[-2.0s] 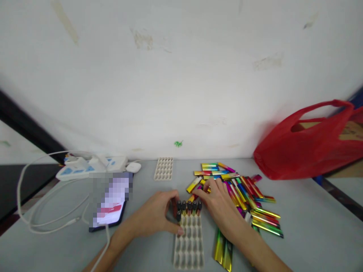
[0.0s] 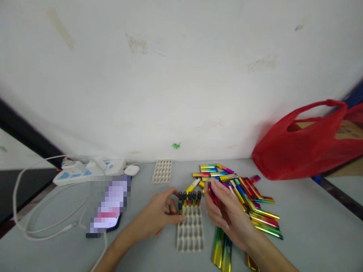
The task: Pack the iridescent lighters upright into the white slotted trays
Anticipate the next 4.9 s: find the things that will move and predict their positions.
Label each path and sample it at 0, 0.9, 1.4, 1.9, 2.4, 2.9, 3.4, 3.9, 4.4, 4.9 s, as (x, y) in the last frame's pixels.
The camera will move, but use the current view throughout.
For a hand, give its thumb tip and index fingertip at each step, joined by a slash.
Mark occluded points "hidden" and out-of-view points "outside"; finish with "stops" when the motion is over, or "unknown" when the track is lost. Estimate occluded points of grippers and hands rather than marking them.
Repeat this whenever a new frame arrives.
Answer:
magenta and gold lighter: (214, 195) (203, 213) (201, 215) (200, 217) (201, 216) (202, 216) (201, 217) (194, 212) (188, 211) (187, 209)
left hand: (187, 219)/(181, 199) (186, 220)/(181, 199) (186, 220)/(181, 199) (186, 220)/(180, 201) (186, 220)/(180, 200) (187, 220)/(181, 201) (187, 220)/(180, 203) (188, 221)/(180, 201) (186, 224)/(182, 202) (174, 198)/(179, 192)
right hand: (211, 182)/(207, 193) (199, 196)/(206, 226) (198, 200)/(204, 229) (195, 203)/(201, 229) (197, 200)/(203, 229) (197, 202)/(203, 228) (198, 199)/(200, 230) (197, 218)/(190, 211) (189, 217)/(185, 206) (190, 214)/(184, 204)

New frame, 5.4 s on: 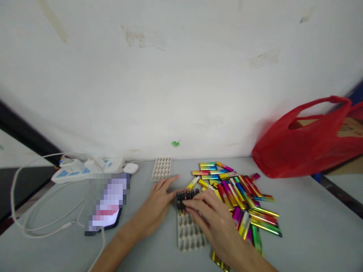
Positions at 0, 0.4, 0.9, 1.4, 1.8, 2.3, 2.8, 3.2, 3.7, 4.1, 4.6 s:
white slotted tray with lighters: (190, 228) (190, 228) (190, 228) (190, 228) (190, 228) (190, 228) (193, 229) (193, 229) (192, 226) (191, 214) (191, 214)
magenta and gold lighter: (184, 207) (184, 208) (184, 208) (184, 208) (184, 208) (184, 208) (184, 208) (184, 208) (186, 207) (185, 197) (185, 197)
gold iridescent lighter: (192, 183) (187, 184) (176, 191) (176, 188) (179, 190) (194, 205) (215, 195) (214, 197) (214, 198) (211, 200) (206, 205)
left hand: (171, 197)/(187, 190) (170, 197)/(184, 195) (174, 193)/(183, 189) (170, 194)/(179, 187) (180, 195)/(180, 191) (191, 218)/(187, 198) (184, 227)/(185, 186) (182, 235)/(187, 187) (185, 226)/(187, 185) (185, 214)/(183, 183) (185, 216)/(182, 182)
right hand: (190, 210)/(183, 204) (195, 207)/(187, 205) (197, 207)/(189, 205) (199, 206)/(190, 205) (197, 208)/(192, 193) (200, 203)/(193, 203) (215, 181)/(208, 194) (213, 182)/(205, 197) (218, 181)/(211, 211) (210, 185)/(213, 215) (201, 193)/(208, 218)

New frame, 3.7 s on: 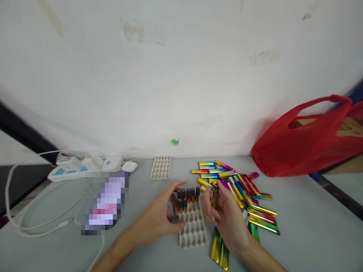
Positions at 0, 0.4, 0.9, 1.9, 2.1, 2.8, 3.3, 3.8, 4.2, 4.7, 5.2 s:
white slotted tray with lighters: (191, 224) (190, 213) (190, 213) (189, 213) (189, 213) (189, 213) (189, 214) (188, 215) stops
magenta and gold lighter: (185, 206) (185, 196) stops
gold iridescent lighter: (214, 196) (211, 199) (206, 204) (205, 205) (206, 205) (206, 206) (204, 207) (205, 204) (213, 197) (198, 193) (193, 198)
left hand: (184, 225)/(186, 184) (184, 213)/(183, 182) (184, 215)/(181, 181) (184, 215)/(183, 182) (184, 214)/(183, 183) (184, 215)/(183, 183) (184, 215)/(183, 184) (189, 212)/(184, 184) (185, 215)/(183, 184) stops
right hand: (218, 180)/(210, 210) (210, 184)/(212, 214) (200, 192)/(207, 217) (200, 192)/(205, 219) (200, 192)/(206, 218) (200, 194)/(206, 219) (201, 192)/(202, 224) (188, 202)/(182, 215) (198, 194)/(202, 207) (200, 197)/(194, 197) (192, 203)/(191, 196)

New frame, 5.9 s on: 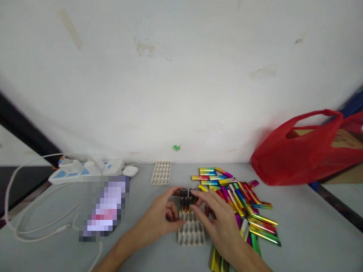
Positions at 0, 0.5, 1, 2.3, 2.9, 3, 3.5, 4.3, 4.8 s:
red and gold lighter: hidden (209, 203) (208, 202) (205, 187) (212, 197) (212, 200) (214, 205) (207, 213) (206, 212)
right hand: (197, 204)/(192, 195) (208, 199)/(206, 199) (210, 201)/(206, 200) (208, 190)/(202, 182) (214, 186)/(203, 195) (213, 185)/(202, 199) (212, 188)/(217, 219) (202, 198)/(209, 224) (202, 196)/(206, 223)

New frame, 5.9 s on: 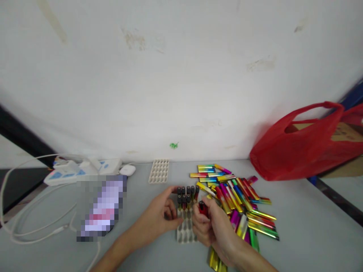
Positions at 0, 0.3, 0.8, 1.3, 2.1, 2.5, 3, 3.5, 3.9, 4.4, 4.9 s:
red and gold lighter: (204, 209) (202, 209) (203, 209) (203, 193) (194, 198) (194, 200) stops
green and gold lighter: hidden hidden hidden hidden hidden hidden hidden (214, 201) (214, 196) (223, 180) (220, 179)
right hand: (199, 195)/(204, 221) (199, 198)/(203, 224) (200, 194)/(204, 221) (205, 194)/(200, 193) (193, 201)/(193, 196) (191, 203)/(193, 198) (198, 195)/(198, 193) (211, 196)/(213, 200) (208, 193)/(210, 197) (219, 175)/(221, 180) (219, 176)/(220, 186)

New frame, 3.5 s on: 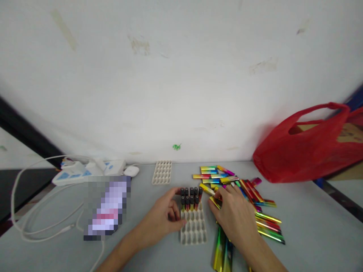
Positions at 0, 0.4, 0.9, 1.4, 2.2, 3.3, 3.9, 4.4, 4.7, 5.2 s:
green and gold lighter: (217, 202) (217, 197) (226, 182) (223, 181) (214, 180) (215, 198) (212, 203) stops
right hand: (214, 198)/(216, 201) (211, 194)/(213, 199) (223, 176)/(224, 181) (222, 177)/(223, 187) (221, 181)/(214, 181) (215, 183)/(213, 210) (210, 185)/(208, 215) (211, 185)/(208, 213) stops

